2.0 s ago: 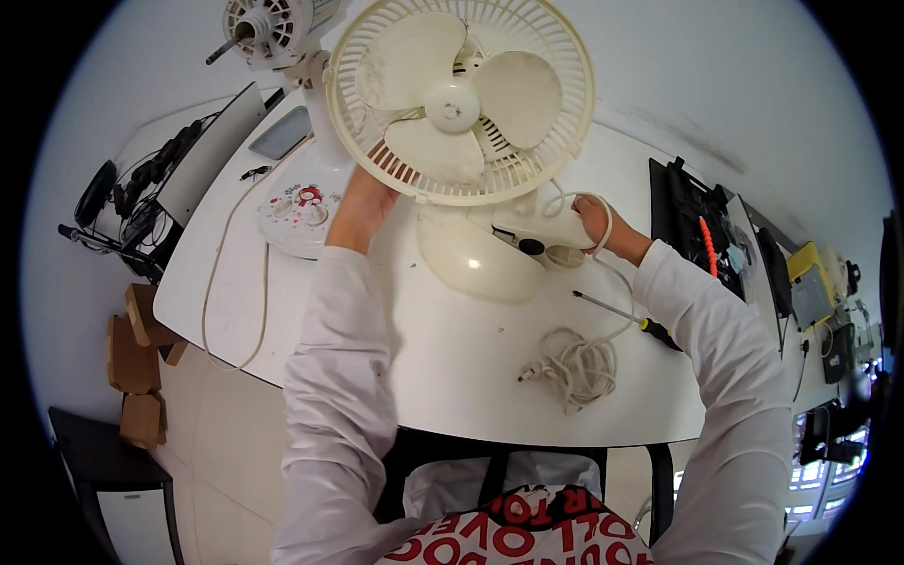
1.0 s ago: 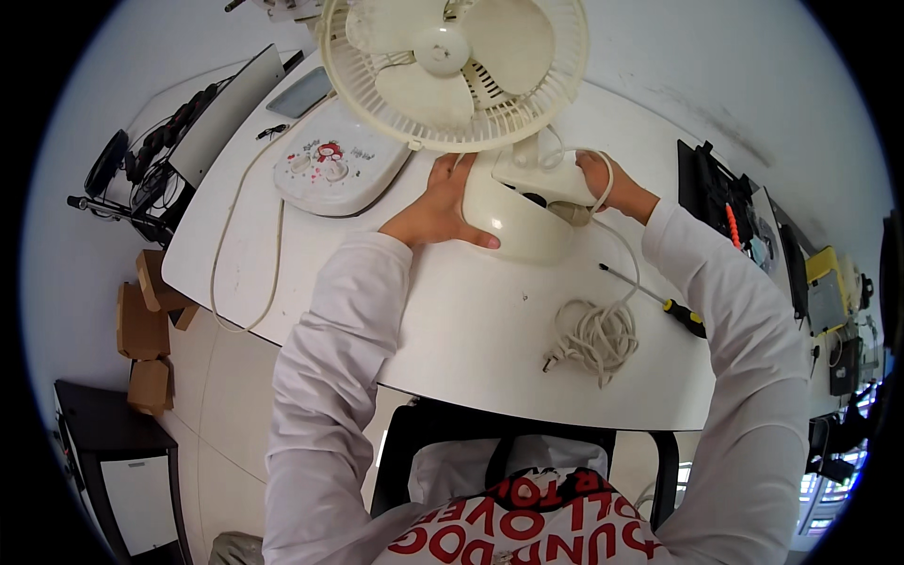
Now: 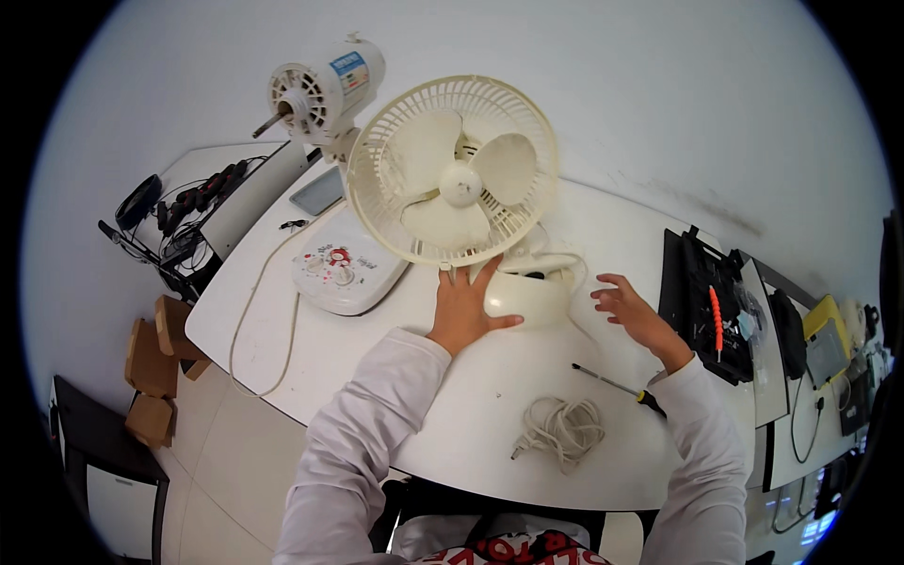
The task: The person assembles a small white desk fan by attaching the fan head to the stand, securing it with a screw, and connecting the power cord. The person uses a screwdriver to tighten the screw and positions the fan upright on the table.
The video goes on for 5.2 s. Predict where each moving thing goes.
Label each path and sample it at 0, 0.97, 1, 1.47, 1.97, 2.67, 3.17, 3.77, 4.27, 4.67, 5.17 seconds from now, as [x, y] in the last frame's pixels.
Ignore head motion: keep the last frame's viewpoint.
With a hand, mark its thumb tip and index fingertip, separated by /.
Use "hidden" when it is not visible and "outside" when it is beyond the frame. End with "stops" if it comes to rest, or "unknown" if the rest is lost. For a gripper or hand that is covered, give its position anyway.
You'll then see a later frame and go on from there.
cream clip-on fan: [469, 205] [566, 152] [569, 152] [577, 142] stops
coiled white power cord: [562, 429] [562, 429] [562, 429] [562, 429] [562, 429] [562, 429] [562, 429] [562, 429] [562, 429] [597, 333] [597, 238]
black and yellow screwdriver: [631, 393] [656, 380] [655, 379] [650, 373] [654, 362] [654, 365] [654, 364] [659, 354] [658, 368] stops
left hand: [516, 322]/[499, 255] [577, 250]/[566, 196] [578, 248]/[567, 194] [586, 237]/[576, 189] stops
right hand: [602, 299]/[598, 283] [638, 416]/[638, 392] [637, 416]/[637, 392] [636, 418]/[634, 394] [646, 410]/[643, 387] [644, 414]/[640, 389] [644, 413]/[641, 388] [651, 401]/[650, 378] [642, 394]/[639, 378] stops

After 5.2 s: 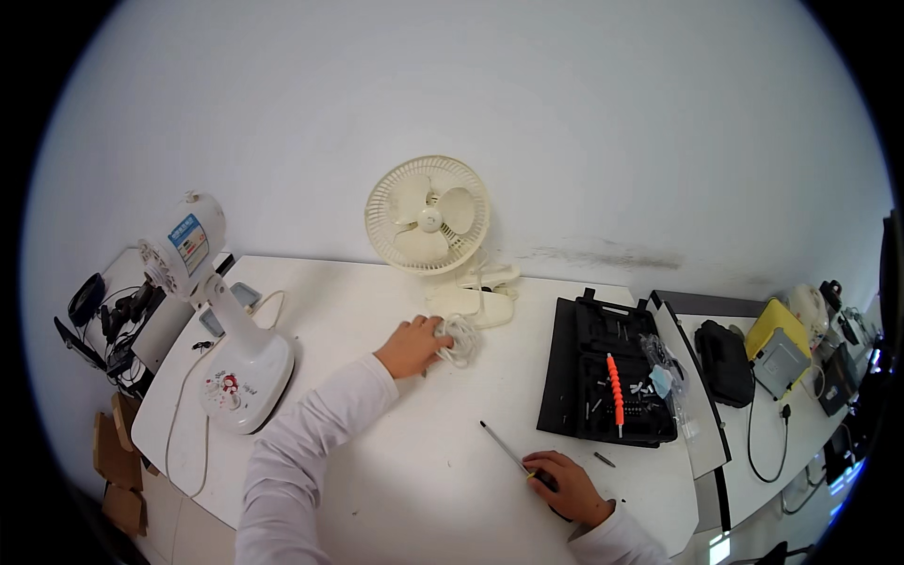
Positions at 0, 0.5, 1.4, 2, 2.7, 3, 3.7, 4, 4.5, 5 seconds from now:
coiled white power cord: [456, 339] [413, 299] stops
white bladeless fan with cartoon base: [236, 325] [236, 325] [236, 325] [236, 325] [236, 325] [236, 325] [240, 328] [246, 331] [277, 354] [383, 393]
black and yellow screwdriver: [525, 470] [524, 476] [527, 469] [527, 471] [516, 463] [531, 471] [530, 468] [529, 468] [527, 466] [543, 449]
left hand: [436, 362]/[449, 348] [384, 309]/[407, 289] unknown
right hand: [532, 482]/[529, 467] [533, 486]/[528, 470] [536, 477]/[531, 464] [534, 481]/[529, 466] [531, 477]/[526, 464] [543, 476]/[536, 464] [542, 473]/[533, 461] [539, 474]/[531, 461] [537, 481]/[532, 462] [550, 458]/[544, 445]

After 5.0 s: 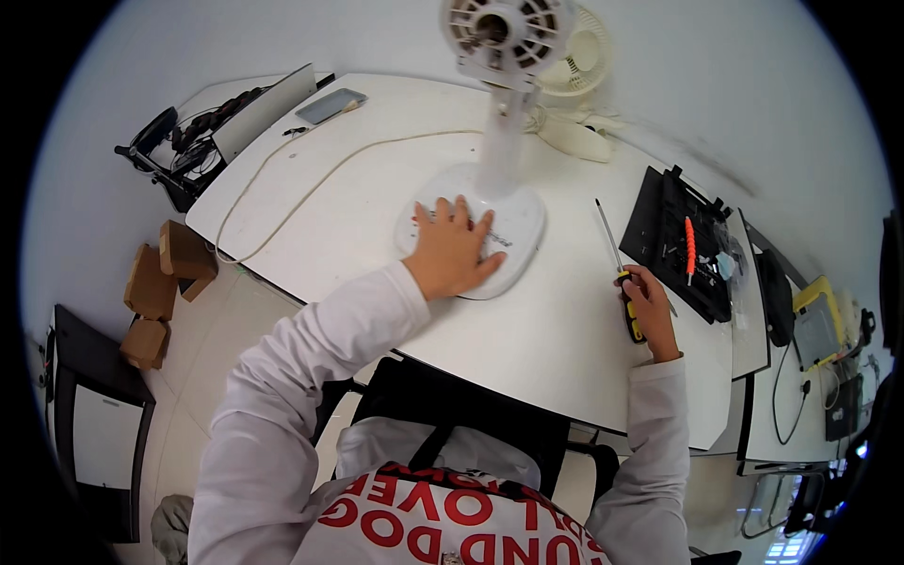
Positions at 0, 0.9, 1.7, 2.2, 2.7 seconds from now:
white bladeless fan with cartoon base: [499, 155] [575, 167] stops
left hand: [496, 256]/[486, 210] [550, 279]/[562, 225] [431, 178]/[436, 136] [407, 163]/[407, 124] [395, 245]/[411, 207]
right hand: [625, 284]/[621, 270] [617, 291]/[626, 269] [470, 335]/[471, 308] [205, 423]/[197, 409] [477, 465]/[471, 458]

